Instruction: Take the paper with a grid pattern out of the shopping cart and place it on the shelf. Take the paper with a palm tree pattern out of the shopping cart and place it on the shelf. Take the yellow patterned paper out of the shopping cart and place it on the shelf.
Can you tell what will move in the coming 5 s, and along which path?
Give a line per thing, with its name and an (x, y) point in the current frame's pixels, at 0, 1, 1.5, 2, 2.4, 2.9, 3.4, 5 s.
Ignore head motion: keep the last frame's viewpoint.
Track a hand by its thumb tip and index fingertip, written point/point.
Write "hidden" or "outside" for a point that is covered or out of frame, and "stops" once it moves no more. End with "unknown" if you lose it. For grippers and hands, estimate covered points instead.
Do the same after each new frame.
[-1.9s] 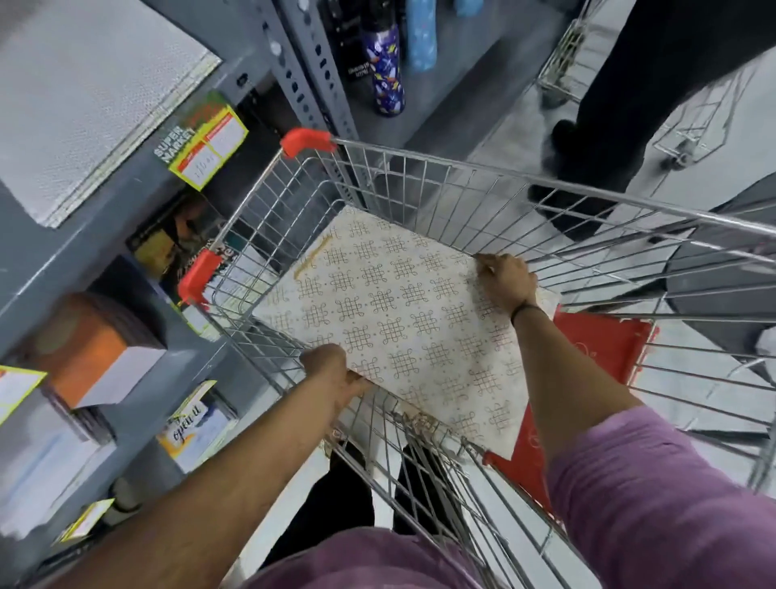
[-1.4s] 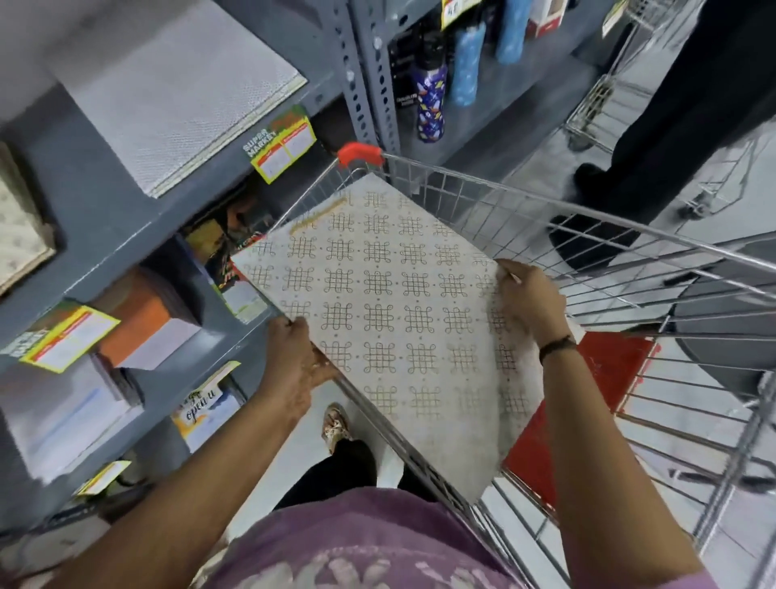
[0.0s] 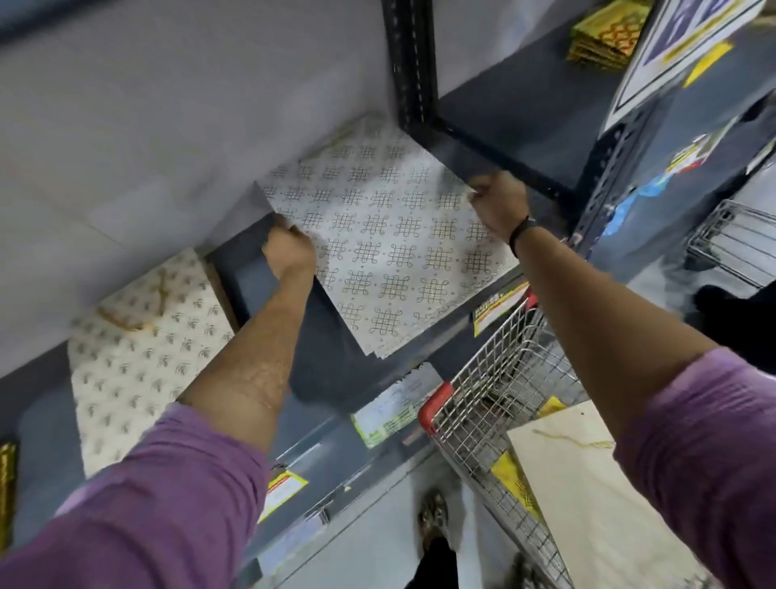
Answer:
beige palm-tree-patterned paper bag: (612, 504) (629, 506) (596, 491) (631, 508) (677, 500) (540, 444) (203, 390) (184, 358)
left hand: (287, 229)/(282, 229) (574, 502)/(555, 488) unknown
right hand: (477, 193)/(470, 182) (693, 507)/(683, 497) (658, 526)/(664, 506) (704, 511)/(691, 495) (755, 476)/(732, 456) (671, 454)/(639, 426) (315, 397)/(281, 372) (639, 475)/(624, 463)

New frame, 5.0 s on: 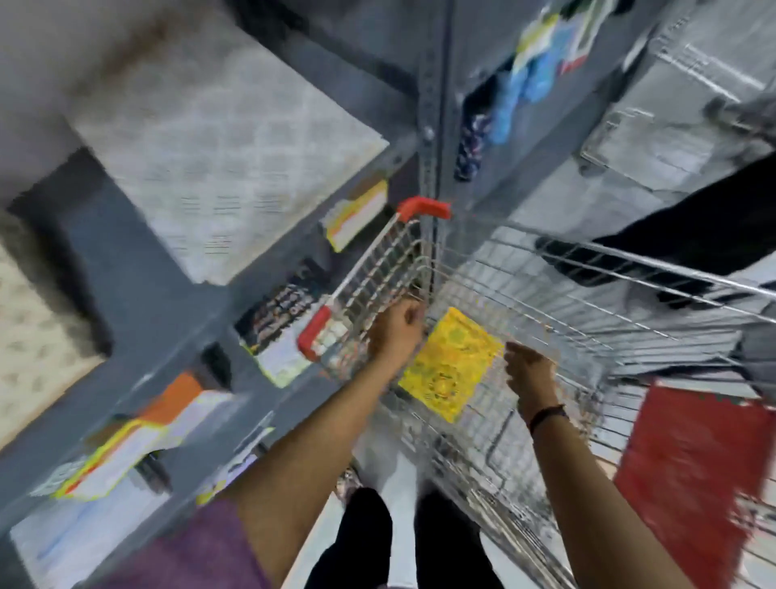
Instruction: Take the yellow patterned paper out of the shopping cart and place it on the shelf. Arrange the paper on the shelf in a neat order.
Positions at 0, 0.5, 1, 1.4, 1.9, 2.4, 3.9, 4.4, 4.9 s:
beige palm-tree-patterned paper bag: (24, 334) (24, 334) (24, 334) (24, 334) (24, 334) (24, 334) (24, 334) outside outside
yellow floral-patterned paper bag: (450, 363) (467, 368) (473, 329) (381, 359) (63, 483) outside outside outside outside
left hand: (417, 309)/(419, 310) (443, 361)/(430, 348) (427, 329)/(430, 309) (308, 402)/(298, 363) outside outside outside outside outside
right hand: (508, 358)/(500, 352) (484, 389)/(487, 380) (515, 346)/(513, 325) (456, 360)/(434, 318) (141, 462)/(115, 428) outside outside (71, 397)/(57, 337) (79, 375)/(58, 325)

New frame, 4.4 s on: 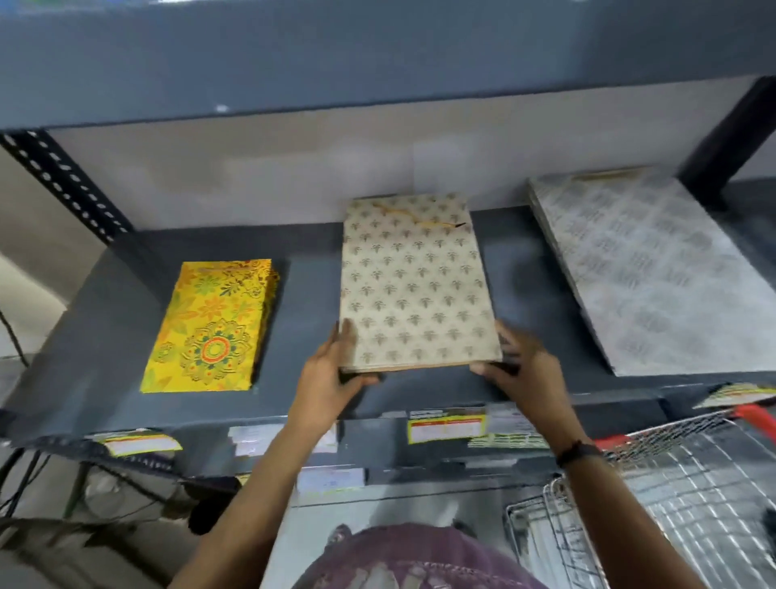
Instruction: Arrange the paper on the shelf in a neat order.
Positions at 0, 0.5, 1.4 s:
white grid-patterned paper bag: (655, 270) (655, 270) (637, 270)
beige palm-tree-patterned paper bag: (415, 282) (416, 279) (441, 290)
left hand: (376, 378)/(346, 318) (379, 367)/(350, 329) (656, 373)/(590, 307)
right hand: (471, 370)/(484, 325) (481, 358)/(487, 318) (755, 335)/outside

